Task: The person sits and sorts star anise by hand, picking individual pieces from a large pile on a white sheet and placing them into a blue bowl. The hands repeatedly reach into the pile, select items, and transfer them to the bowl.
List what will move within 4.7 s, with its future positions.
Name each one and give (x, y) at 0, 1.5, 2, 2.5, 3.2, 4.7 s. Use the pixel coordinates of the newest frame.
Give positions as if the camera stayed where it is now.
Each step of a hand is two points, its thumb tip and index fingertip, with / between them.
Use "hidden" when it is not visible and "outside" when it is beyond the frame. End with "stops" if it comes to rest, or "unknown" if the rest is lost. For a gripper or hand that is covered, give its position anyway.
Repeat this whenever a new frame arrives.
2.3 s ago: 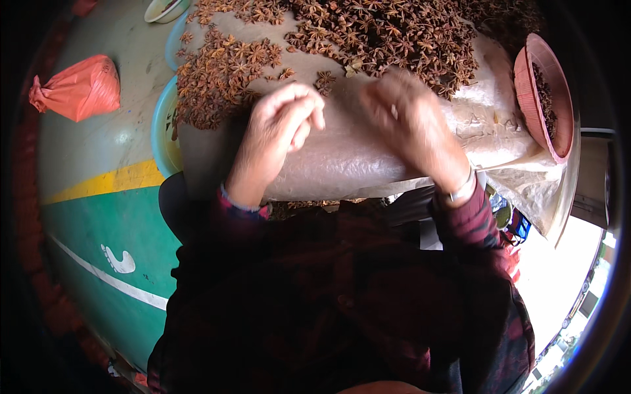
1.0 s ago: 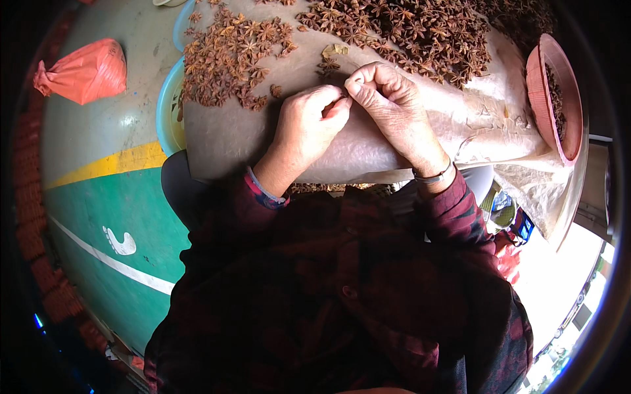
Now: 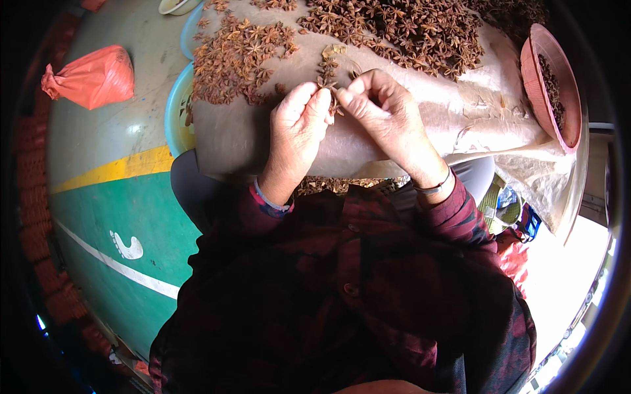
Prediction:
dark brown star anise pod: (354, 75) (354, 75) (359, 77) (350, 102) (322, 106) hidden
brown star anise pod: (333, 105) (293, 101) hidden hidden hidden hidden
left hand: (323, 92)/(332, 98) (270, 82)/(286, 90) (368, 82)/(345, 69) (356, 109)/(350, 96) (332, 108)/(330, 106) (315, 112)/(332, 119)
right hand: (338, 99)/(345, 100) (316, 161)/(314, 152) (333, 203)/(345, 189) (355, 89)/(359, 94) (331, 89)/(332, 96) (377, 149)/(376, 147)

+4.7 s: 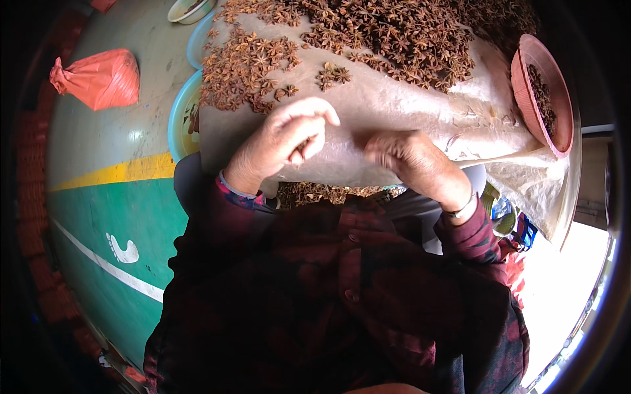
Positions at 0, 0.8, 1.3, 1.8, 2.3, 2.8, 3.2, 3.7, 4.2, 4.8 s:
brown star anise pod: hidden hidden hidden hidden hidden (330, 114) (320, 112) (317, 114) (330, 142) (361, 152)
left hand: (314, 120)/(330, 127) (327, 99)/(316, 100) (335, 79)/(342, 67) (297, 67)/(302, 58) (284, 74)/(291, 61) (308, 120)/(315, 104) (313, 117)/(313, 101) (314, 120)/(313, 111) (323, 124)/(335, 125) (340, 141)/(347, 150)
right hand: (371, 156)/(370, 154) (340, 60)/(344, 64) (459, 76)/(460, 70) (392, 55)/(392, 50) (420, 84)/(405, 82) (358, 122)/(358, 107) (322, 116)/(327, 108) (323, 116)/(328, 118) (333, 136)/(336, 136) (355, 134)/(354, 144)

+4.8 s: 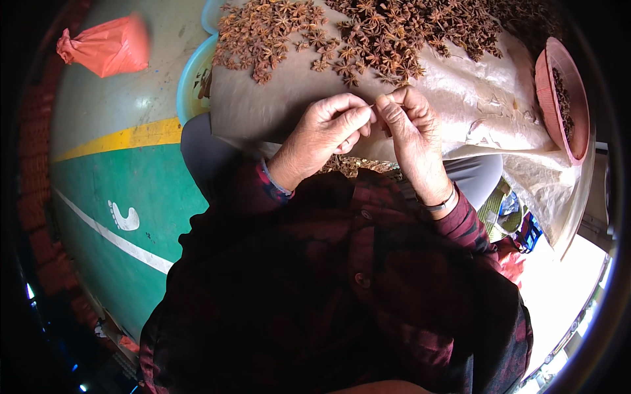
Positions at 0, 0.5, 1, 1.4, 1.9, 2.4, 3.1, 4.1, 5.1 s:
brown star anise pod: hidden hidden hidden (339, 89) (336, 114) (273, 57) hidden hidden hidden
left hand: (361, 108)/(368, 118) (315, 149)/(330, 149) (306, 102)/(310, 115) (339, 90)/(342, 94) (359, 121)/(340, 98) (293, 66)/(280, 40) (304, 65)/(299, 56) (300, 59)/(300, 46) (266, 47)/(283, 48)
right hand: (379, 101)/(377, 112) (375, 126)/(373, 131) (356, 71)/(351, 64) (349, 103)/(350, 99) (353, 110)/(351, 113) (362, 155)/(343, 156) (370, 79)/(370, 73) (315, 48)/(316, 45) (340, 35)/(357, 27)

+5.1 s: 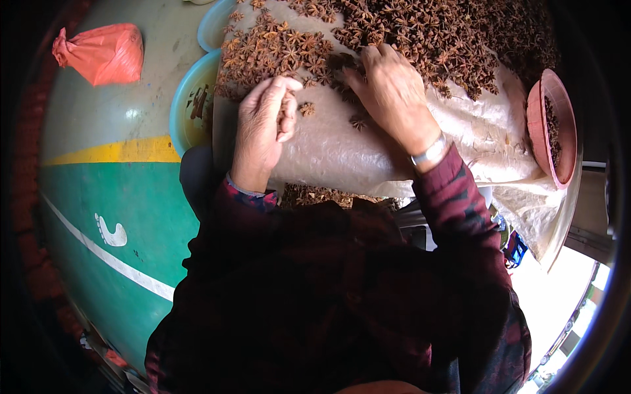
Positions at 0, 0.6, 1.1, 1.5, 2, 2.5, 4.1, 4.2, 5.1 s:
left hand: (275, 81)/(292, 83) (341, 109)/(347, 106) (332, 157)/(325, 152) (290, 169)/(291, 174) (313, 90)/(319, 64) (288, 76)/(302, 75) (336, 122)/(347, 124) (337, 126)/(348, 131) (360, 113)/(354, 107)
right hand: (349, 72)/(366, 65) (339, 127)/(352, 124) (356, 166)/(349, 152) (392, 139)/(389, 132) (349, 94)/(353, 91) (337, 181)/(343, 174) (354, 137)/(356, 133) (358, 140)/(361, 140) (388, 155)/(384, 144)

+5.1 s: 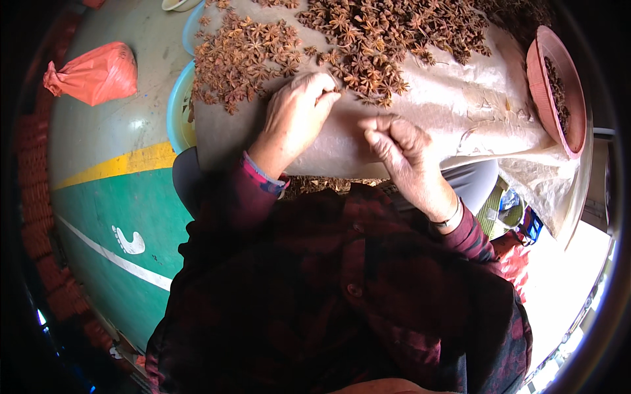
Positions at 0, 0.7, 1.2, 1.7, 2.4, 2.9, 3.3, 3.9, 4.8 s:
left hand: (335, 94)/(328, 89) (331, 151)/(324, 144) (303, 48)/(301, 44) (304, 48)/(303, 54) (277, 118)/(283, 112) (274, 82)/(286, 92) (339, 128)/(342, 133) (333, 115)/(331, 96) (345, 119)/(345, 110)
right hand: (367, 135)/(362, 124) (353, 143)/(351, 151) (340, 197)/(341, 189) (352, 138)/(357, 123) (331, 156)/(342, 144) (318, 56)/(322, 53) (345, 102)/(347, 114) (346, 55)/(347, 41) (363, 108)/(361, 115)

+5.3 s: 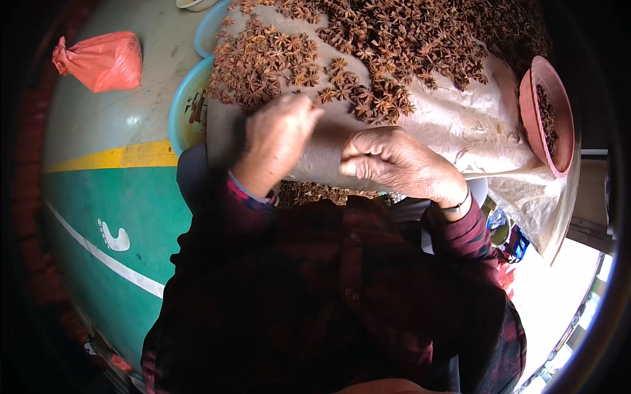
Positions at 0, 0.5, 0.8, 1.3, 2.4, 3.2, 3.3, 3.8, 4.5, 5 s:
brown star anise pod: hidden hidden (344, 123) (356, 140) hidden hidden hidden hidden hidden hidden
brown star anise pod: hidden hidden hidden hidden hidden hidden hidden (337, 82) (326, 88) (322, 124)
left hand: (318, 113)/(300, 114) (302, 97)/(313, 93) (343, 112)/(347, 106) (353, 147)/(353, 134) (337, 125)/(339, 138) (349, 89)/(353, 81) (349, 87)/(351, 76) (341, 88)/(335, 75) (329, 95)/(328, 75) (333, 119)/(331, 116)
right hand: (347, 173)/(348, 169) (347, 69)/(344, 57) (341, 120)/(353, 117) (360, 124)/(364, 133) (342, 144)/(350, 141) (376, 176)/(392, 174) (376, 174)/(388, 172) (384, 135)/(383, 137) (340, 89)/(339, 86) (348, 120)/(349, 112)

